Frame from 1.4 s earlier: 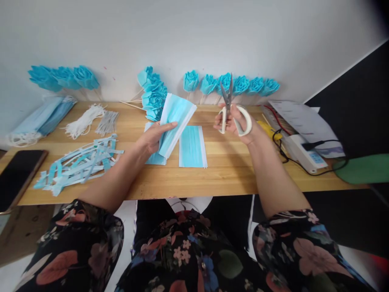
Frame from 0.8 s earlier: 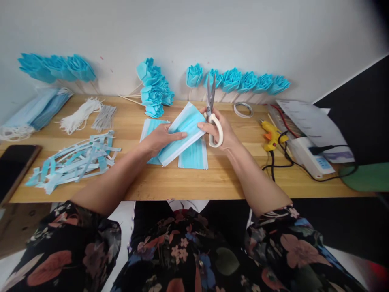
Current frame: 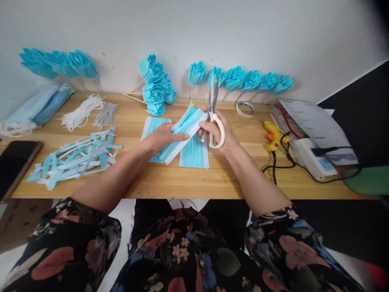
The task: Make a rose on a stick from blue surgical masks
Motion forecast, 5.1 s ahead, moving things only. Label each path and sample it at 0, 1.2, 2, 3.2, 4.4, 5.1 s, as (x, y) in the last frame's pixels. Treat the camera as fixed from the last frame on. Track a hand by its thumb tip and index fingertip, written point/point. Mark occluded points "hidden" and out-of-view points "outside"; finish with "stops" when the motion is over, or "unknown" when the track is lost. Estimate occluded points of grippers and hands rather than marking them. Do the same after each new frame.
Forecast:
blue surgical mask: (184, 131) (177, 118) (176, 118) (170, 113) (188, 139) (191, 147)
white-handled scissors: (213, 117) (209, 129) (209, 128) (231, 122) stops
left hand: (192, 137)/(187, 134) (185, 124)/(178, 122) (185, 126)/(179, 124) (180, 120)/(174, 116) (179, 114)/(178, 108) (187, 128)/(181, 127)
right hand: (196, 121)/(197, 111) (196, 134)/(194, 130) (198, 132)/(193, 130) (227, 121)/(234, 115) (189, 129)/(192, 133) (189, 131)/(190, 136)

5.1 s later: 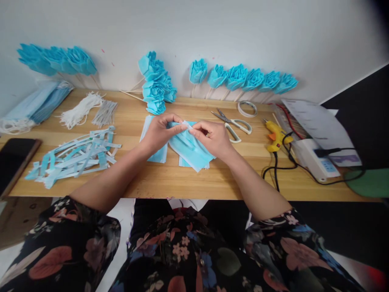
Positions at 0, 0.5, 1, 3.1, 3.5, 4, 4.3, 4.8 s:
blue surgical mask: (191, 147) (193, 147) (187, 146) (192, 137) stops
left hand: (188, 127)/(181, 126) (193, 127)/(183, 132) (180, 116)/(176, 125) (112, 111)/(100, 99) (102, 115)/(92, 106) (100, 128)/(89, 117) (102, 124)/(85, 112) (108, 128)/(105, 106)
right hand: (189, 130)/(190, 135) (189, 131)/(192, 136) (190, 132)/(193, 136) (196, 125)/(197, 130) stops

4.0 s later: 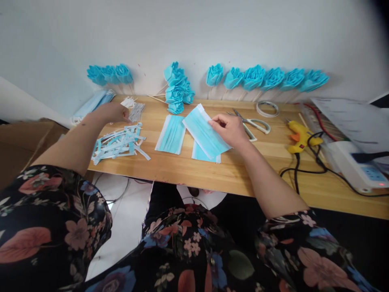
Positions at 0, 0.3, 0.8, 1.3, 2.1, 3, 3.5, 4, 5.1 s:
blue surgical mask: (205, 132) (205, 132) (206, 132) (207, 131) (217, 114) (209, 116) (206, 120) (206, 126) (207, 129)
left hand: (132, 125)/(125, 115) (133, 121)/(123, 111) (138, 124)/(137, 107) (144, 121)/(138, 106) (212, 113)/(210, 115) unknown
right hand: (209, 122)/(210, 127) (210, 122)/(211, 127) (210, 122)/(211, 126) (210, 121)/(211, 125) (229, 102)/(227, 113) (223, 106)/(226, 118) (219, 108)/(222, 122) (223, 105)/(226, 119) (218, 111)/(219, 117)

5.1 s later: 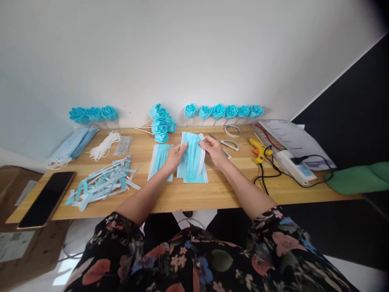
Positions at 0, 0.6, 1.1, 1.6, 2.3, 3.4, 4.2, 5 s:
left hand: (189, 141)/(183, 152) (187, 140)/(178, 151) (190, 144)/(186, 148) (193, 145)/(188, 155) (199, 162)/(194, 160) (192, 146)/(188, 147) (192, 145)/(191, 148) (195, 149)/(190, 146)
right hand: (199, 142)/(200, 144) (204, 137)/(204, 146) (198, 142)/(200, 145) (197, 143)/(202, 149) (203, 138)/(203, 141) (194, 148)/(195, 149) (192, 150)/(194, 149) (197, 143)/(199, 149)

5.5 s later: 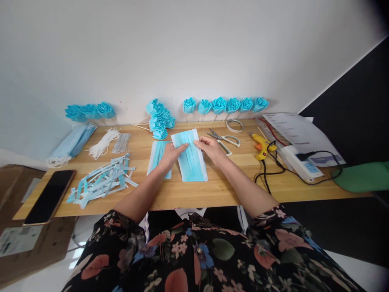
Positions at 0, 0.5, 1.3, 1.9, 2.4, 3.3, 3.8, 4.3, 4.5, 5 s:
blue surgical mask: (189, 154) (188, 152) (188, 141) (184, 134) (187, 131) (189, 130) (191, 141) (189, 143) (194, 148) (192, 156)
left hand: (192, 144)/(188, 142) (186, 141)/(185, 141) (190, 144)/(187, 143) (188, 140)/(188, 140) (192, 145)/(188, 144) (190, 144)/(185, 150) (191, 143)/(190, 148) unknown

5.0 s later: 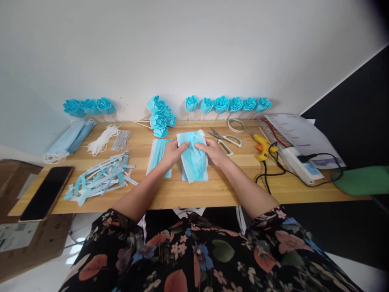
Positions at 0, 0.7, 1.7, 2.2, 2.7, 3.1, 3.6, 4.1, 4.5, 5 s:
blue surgical mask: (193, 155) (196, 154) (191, 152) (193, 143) (192, 139) (193, 132) (196, 130) (206, 136) (208, 141) (180, 136)
left hand: (191, 142)/(188, 145) (191, 140)/(185, 150) (187, 137)/(186, 140) (194, 146)/(189, 150) (189, 140)/(187, 147) (193, 142)/(192, 141) (195, 145)/(189, 148) (199, 157)/(191, 160) (201, 162)/(196, 163) (183, 140)/(181, 134)
right hand: (194, 146)/(194, 146) (193, 145)/(194, 144) (192, 149)/(191, 147) (194, 144)/(194, 145) (197, 140)/(195, 142) (195, 144)/(194, 142) (197, 141)/(196, 139) (211, 129)/(209, 130) (218, 124)/(216, 126) (209, 127)/(201, 130)

